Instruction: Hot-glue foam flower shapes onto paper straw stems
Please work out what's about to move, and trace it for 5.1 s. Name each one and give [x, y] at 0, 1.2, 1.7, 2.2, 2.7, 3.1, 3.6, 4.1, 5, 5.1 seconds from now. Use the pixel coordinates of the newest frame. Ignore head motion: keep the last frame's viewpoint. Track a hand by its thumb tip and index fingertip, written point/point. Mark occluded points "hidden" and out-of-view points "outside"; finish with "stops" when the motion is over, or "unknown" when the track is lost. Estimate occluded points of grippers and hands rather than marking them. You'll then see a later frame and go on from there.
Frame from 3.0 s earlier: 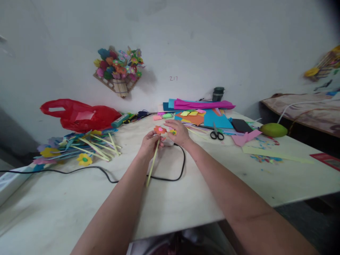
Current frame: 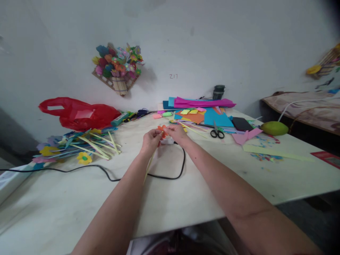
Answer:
orange flower on a pale yellow straw stem: [159, 140] [155, 145] [162, 139] [166, 137] [166, 133] [158, 136] [154, 144] [156, 145] [159, 146] [159, 146]
left hand: [165, 132]/[163, 134] [157, 129]/[154, 129] [153, 128]/[150, 127] [151, 125]/[151, 127] [153, 128]/[155, 127] [154, 125]/[154, 126] [158, 130]/[159, 131] [160, 131]/[162, 133] [166, 132]/[165, 136] [166, 132]/[165, 136]
right hand: [164, 129]/[165, 134] [156, 137]/[157, 141] [155, 136]/[159, 142] [161, 133]/[164, 140] [162, 131]/[164, 137] [155, 131]/[158, 141] [163, 126]/[163, 121] [165, 124]/[163, 126] [165, 123]/[164, 125] [166, 122]/[165, 126]

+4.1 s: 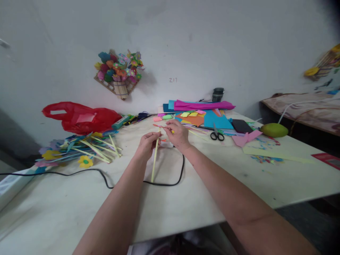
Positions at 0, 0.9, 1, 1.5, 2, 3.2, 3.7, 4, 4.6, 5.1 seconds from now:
orange flower on a pale yellow straw stem: [156, 148] [159, 149] [159, 149] [160, 149] [158, 149] [150, 130] [154, 131] [155, 131] [155, 135] [155, 135]
left hand: [160, 134]/[162, 136] [166, 135]/[165, 139] [166, 135]/[165, 139] [167, 136]/[165, 141] [163, 132]/[163, 136] [130, 127]/[138, 124] [137, 131]/[140, 130] [141, 131]/[142, 132] [139, 130]/[141, 130] [137, 128]/[140, 131]
right hand: [165, 127]/[163, 129] [165, 126]/[164, 128] [166, 125]/[165, 129] [166, 124]/[165, 128] [170, 122]/[166, 124] [163, 137]/[164, 141] [171, 134]/[171, 136] [172, 134]/[172, 136] [173, 137]/[172, 139] [173, 138]/[173, 139]

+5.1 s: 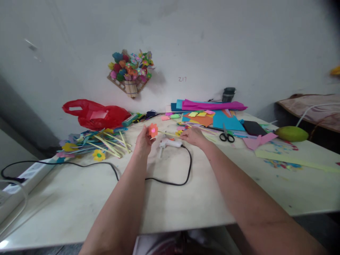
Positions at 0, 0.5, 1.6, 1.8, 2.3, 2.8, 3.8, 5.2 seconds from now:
orange flower on a pale yellow straw stem: [164, 133] [166, 129] [164, 130] [164, 129] [161, 130] [157, 128] [154, 117] [105, 143]
left hand: [146, 126]/[150, 128] [159, 132]/[156, 130] [160, 128]/[156, 124] [162, 129]/[161, 127] [164, 128]/[163, 133] [160, 126]/[159, 131] [167, 129]/[166, 134] [124, 139]/[119, 139]
right hand: [181, 137]/[181, 138] [180, 136]/[180, 138] [177, 138]/[177, 139] [176, 138]/[176, 140] [173, 139]/[175, 141] [176, 138]/[177, 141] [167, 138]/[170, 143] [167, 139]/[167, 142]

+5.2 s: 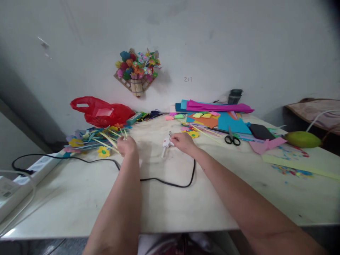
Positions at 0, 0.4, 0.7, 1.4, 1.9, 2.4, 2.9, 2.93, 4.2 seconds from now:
left hand: [129, 137]/[124, 136] [137, 133]/[131, 126] [159, 133]/[156, 132] [168, 133]/[166, 130] [171, 135]/[169, 131] [170, 136]/[168, 130] [171, 135]/[167, 131] [171, 135]/[168, 131] [171, 131]/[170, 133]
right hand: [171, 139]/[172, 142] [171, 140]/[171, 143] [170, 141]/[168, 142] [171, 136]/[170, 137] [175, 138]/[173, 139] [179, 133]/[177, 134] [176, 134]/[174, 132] [176, 134]/[174, 132] [207, 136]/[208, 134]

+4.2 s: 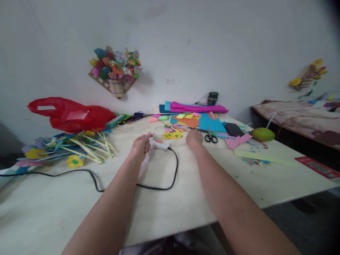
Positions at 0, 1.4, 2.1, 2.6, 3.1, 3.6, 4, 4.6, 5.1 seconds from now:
pale yellow paper straw: [192, 132] [153, 143] [148, 161] [148, 164] [152, 165] [152, 164] [150, 164] [144, 154] [141, 154]
left hand: [152, 134]/[152, 136] [145, 129]/[145, 130] [160, 137]/[161, 140] [162, 138]/[162, 142] [162, 139]/[164, 140] [162, 138]/[163, 140] [160, 136]/[162, 139] [147, 133]/[148, 133] [143, 135]/[143, 135]
right hand: [189, 136]/[190, 134] [153, 143]/[154, 150] [161, 129]/[159, 135] [159, 132]/[161, 136] [160, 133]/[161, 136] [161, 134]/[161, 137] [159, 131]/[159, 133] [159, 148]/[157, 140] [163, 143]/[163, 139]

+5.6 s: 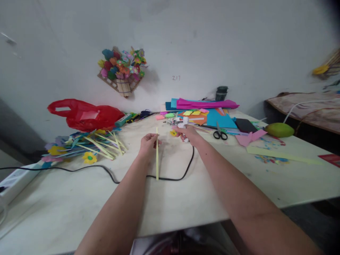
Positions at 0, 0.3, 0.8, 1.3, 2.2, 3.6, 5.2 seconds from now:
white hot glue gun: [180, 125] [178, 126] [177, 128] [176, 128] [176, 128] [176, 127] [164, 139]

